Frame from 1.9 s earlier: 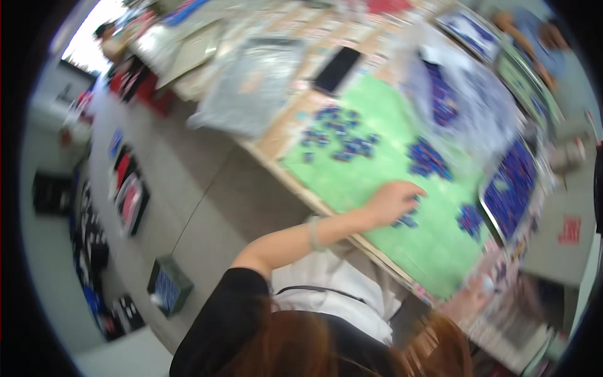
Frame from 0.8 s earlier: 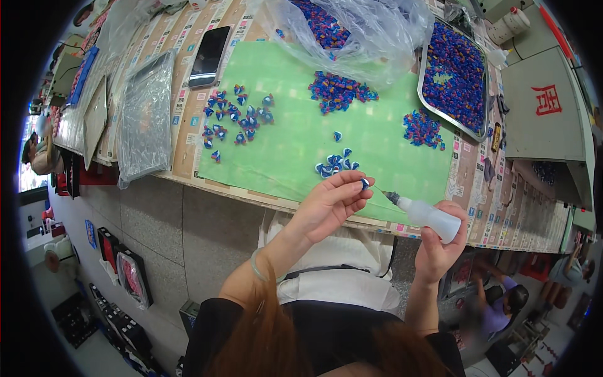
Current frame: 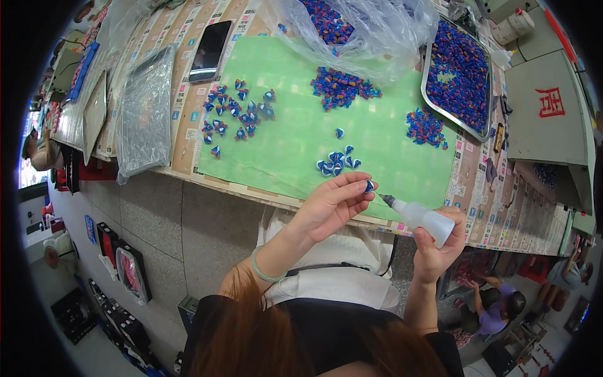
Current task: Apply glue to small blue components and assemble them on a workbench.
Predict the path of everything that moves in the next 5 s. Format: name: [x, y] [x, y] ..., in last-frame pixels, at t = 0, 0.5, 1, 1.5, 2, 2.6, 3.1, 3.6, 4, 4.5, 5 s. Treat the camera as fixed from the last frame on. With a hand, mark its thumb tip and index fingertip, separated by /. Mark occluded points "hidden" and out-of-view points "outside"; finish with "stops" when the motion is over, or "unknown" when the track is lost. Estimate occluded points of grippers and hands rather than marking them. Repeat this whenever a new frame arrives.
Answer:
translucent white glue bottle: [425, 221] [475, 191] [477, 184] stops
blue and white cone-shaped component: [369, 187] [359, 179] [356, 174] [367, 178] [377, 182] [375, 185] [381, 186] [386, 194] [384, 198] [386, 201] [368, 181]
tiny blue and red plastic part: hidden hidden hidden [411, 170] [381, 186] [379, 187] [384, 189] [391, 199] [389, 202] [389, 206] [375, 181]
left hand: [360, 183]/[367, 178] [351, 179]/[358, 171] [347, 173]/[354, 164] [358, 178]/[365, 169] [371, 187]/[376, 173] [374, 194]/[379, 176] [376, 195]/[383, 178] [378, 202]/[387, 187] [376, 203]/[384, 193] [378, 210]/[383, 189] [359, 177]/[365, 172]
right hand: [411, 230]/[436, 218] [473, 197]/[481, 194] [448, 168]/[454, 160] [422, 170]/[418, 167] [388, 188]/[391, 182] [388, 186]/[385, 185] [392, 191]/[389, 188] [395, 205]/[395, 191] [389, 210]/[392, 201] [391, 213]/[396, 202] [478, 193]/[503, 200]

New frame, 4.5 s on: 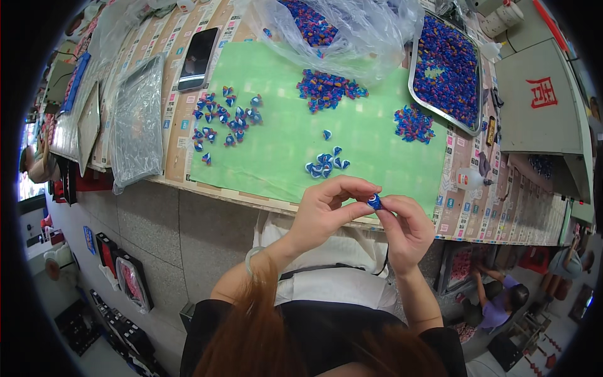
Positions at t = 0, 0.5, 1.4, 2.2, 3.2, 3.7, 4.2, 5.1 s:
translucent white glue bottle: [469, 178] [469, 178] [414, 206] [411, 206] [464, 173] stops
blue and white cone-shaped component: [374, 201] [355, 182] [352, 180] [354, 183] [289, 165] [289, 163] [331, 161] [353, 179]
tiny blue and red plastic part: [378, 205] [363, 181] [359, 183] [361, 187] [302, 167] hidden hidden hidden
tiny blue and orange plastic part: hidden hidden hidden hidden hidden [302, 102] [348, 168] [358, 183]
left hand: [366, 209]/[371, 189] [347, 178]/[353, 173] [345, 177]/[353, 170] [347, 179]/[355, 173] [284, 165]/[292, 157] [285, 162]/[292, 154] [326, 163]/[334, 153] [349, 188]/[351, 175]
right hand: [380, 212]/[385, 201] [471, 188]/[497, 194] [407, 217]/[428, 204] [408, 213]/[425, 204] [321, 114]/[319, 108] [308, 115]/[305, 107] [357, 170]/[356, 165] [366, 182]/[366, 184]

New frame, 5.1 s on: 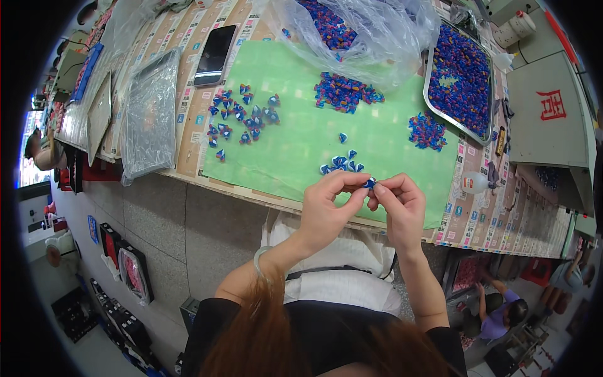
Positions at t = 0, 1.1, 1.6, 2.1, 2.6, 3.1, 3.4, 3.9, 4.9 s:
translucent white glue bottle: [475, 182] [475, 182] [475, 182] [475, 182] [475, 186] [428, 211] [423, 214] [427, 210] [478, 183]
blue and white cone-shaped component: [369, 183] [376, 194] [375, 192] [277, 132] [272, 133] stops
blue and white cone-shaped component: [342, 138] [342, 138] [342, 138] [342, 138] [346, 137] [365, 175] [368, 177] [367, 179] [361, 175]
tiny blue and orange plastic part: [372, 187] [374, 201] [375, 199] hidden hidden hidden hidden hidden hidden
left hand: [363, 192]/[366, 179] [365, 192]/[372, 187] [366, 193]/[372, 182] [281, 130]/[275, 116] [354, 143]/[351, 130] [356, 173]/[365, 166] [358, 174]/[367, 168] [358, 176]/[366, 169] [351, 173]/[358, 167]
right hand: [380, 187]/[380, 188] [384, 204]/[385, 193] [383, 200]/[381, 190] [465, 199]/[481, 193] [474, 180]/[481, 172] [419, 223]/[441, 203] [412, 226]/[435, 210] [418, 219]/[439, 207] [440, 154]/[442, 154]

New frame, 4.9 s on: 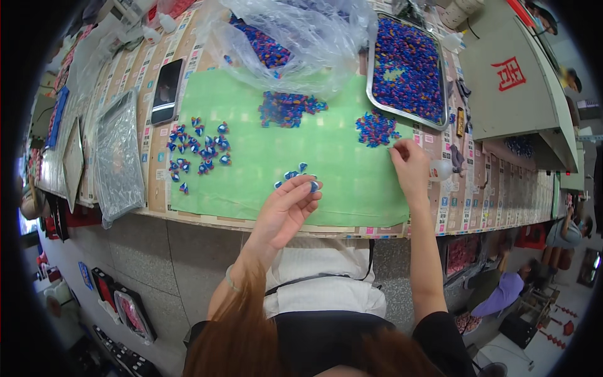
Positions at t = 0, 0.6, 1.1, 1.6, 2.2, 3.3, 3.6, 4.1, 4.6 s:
blue and white cone-shaped component: [314, 186] [328, 193] [330, 196] [335, 197] [336, 207] [338, 208] stops
tiny blue and red plastic part: [392, 147] [336, 195] [338, 197] [343, 200] [345, 209] [347, 209] [349, 212] stops
left hand: [303, 186]/[310, 178] [324, 193]/[328, 185] [332, 203]/[333, 187] [333, 205]/[336, 189] [331, 206]/[335, 198] [333, 206]/[338, 200] [335, 212]/[337, 201] [337, 218]/[338, 197] [334, 217]/[337, 204]
right hand: [395, 149]/[397, 148] [342, 195]/[343, 193] [347, 195]/[346, 196] [353, 199]/[350, 195] [346, 214]/[346, 207] [351, 215]/[350, 208] stops

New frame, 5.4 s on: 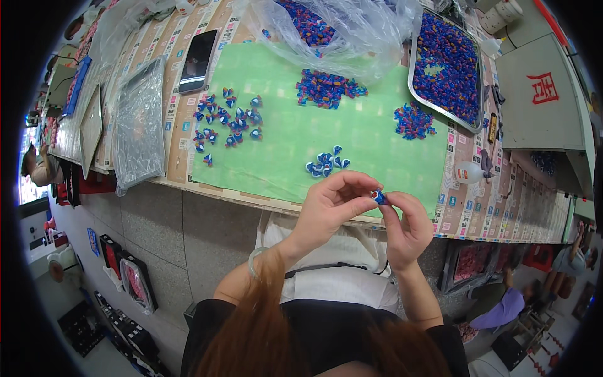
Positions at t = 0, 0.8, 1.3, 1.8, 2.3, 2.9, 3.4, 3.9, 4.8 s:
blue and white cone-shaped component: [378, 197] [380, 197] [381, 208] [384, 211] [384, 211] [382, 209] [380, 207] [379, 206] [371, 194]
tiny blue and red plastic part: [383, 200] [384, 202] [386, 212] [389, 215] [388, 215] [387, 213] [386, 211] [383, 207] [378, 199]
left hand: [370, 203]/[371, 183] [367, 206]/[373, 192] [366, 215]/[375, 206] [369, 218]/[378, 209] [369, 217]/[377, 210] [368, 216]/[375, 209] [366, 214]/[374, 208] [363, 212]/[373, 202] [357, 193]/[369, 185]
right hand: [382, 206]/[389, 196] [382, 209]/[399, 198] [384, 218]/[402, 214] [385, 222]/[403, 220] [384, 221]/[403, 220] [381, 219]/[398, 218] [388, 218]/[406, 203] [385, 216]/[392, 208] [461, 193]/[473, 184]

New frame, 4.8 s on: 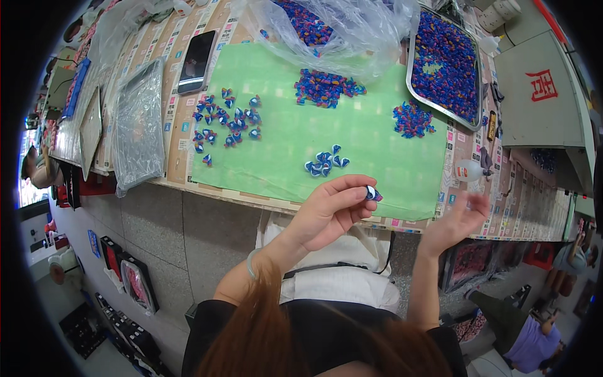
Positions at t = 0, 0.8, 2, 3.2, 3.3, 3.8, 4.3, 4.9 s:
translucent white glue bottle: [469, 170] [431, 200] [448, 194] [467, 171] stops
blue and white cone-shaped component: [371, 192] [358, 177] [355, 180] [316, 161] [327, 159] [353, 173] [359, 181] [359, 176]
tiny blue and red plastic part: [378, 197] [365, 179] [362, 182] hidden hidden hidden hidden hidden
tiny blue and orange plastic part: hidden hidden hidden [358, 117] [359, 145] [357, 180] [359, 186] [363, 181]
left hand: [357, 191]/[369, 183] [348, 174]/[355, 168] [345, 175]/[352, 169] [306, 161]/[313, 152] [317, 161]/[324, 152] [343, 177]/[348, 166] [345, 187]/[351, 176] [350, 190]/[352, 172]
right hand: [461, 191]/[473, 183] [427, 210]/[442, 190] [452, 201]/[460, 192] [362, 121]/[359, 119] [368, 143]/[359, 141] [368, 179]/[365, 175] [367, 189]/[368, 186] [368, 188]/[374, 181]

